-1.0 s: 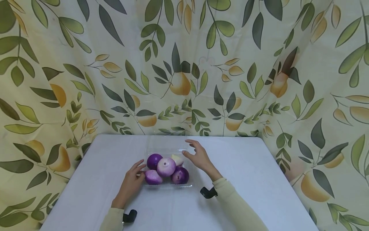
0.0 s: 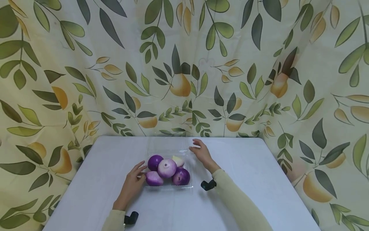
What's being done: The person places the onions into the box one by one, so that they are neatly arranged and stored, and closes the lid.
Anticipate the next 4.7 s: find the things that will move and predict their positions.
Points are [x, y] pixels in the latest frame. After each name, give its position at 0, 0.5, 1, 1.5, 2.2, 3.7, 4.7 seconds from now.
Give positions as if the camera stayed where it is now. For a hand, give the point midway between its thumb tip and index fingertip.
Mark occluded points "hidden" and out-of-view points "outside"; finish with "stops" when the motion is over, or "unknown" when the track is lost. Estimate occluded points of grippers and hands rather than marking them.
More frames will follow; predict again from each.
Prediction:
clear plastic box's hinged lid: [168, 144] [168, 144] [168, 144] [168, 142] [169, 136] stops
left hand: [153, 170] [153, 170] [152, 171] [153, 171] [153, 171] [148, 146] [150, 123]

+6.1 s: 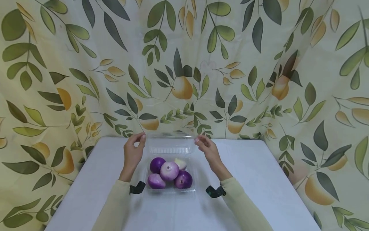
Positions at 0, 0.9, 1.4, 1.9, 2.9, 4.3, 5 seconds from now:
clear plastic box's hinged lid: [170, 139] [170, 148] [170, 155] [170, 159] [170, 164] stops
left hand: [152, 135] [151, 150] [152, 157] [153, 164] [152, 171] [151, 174] [152, 175]
right hand: [203, 138] [202, 152] [202, 159] [201, 165] [201, 171] stops

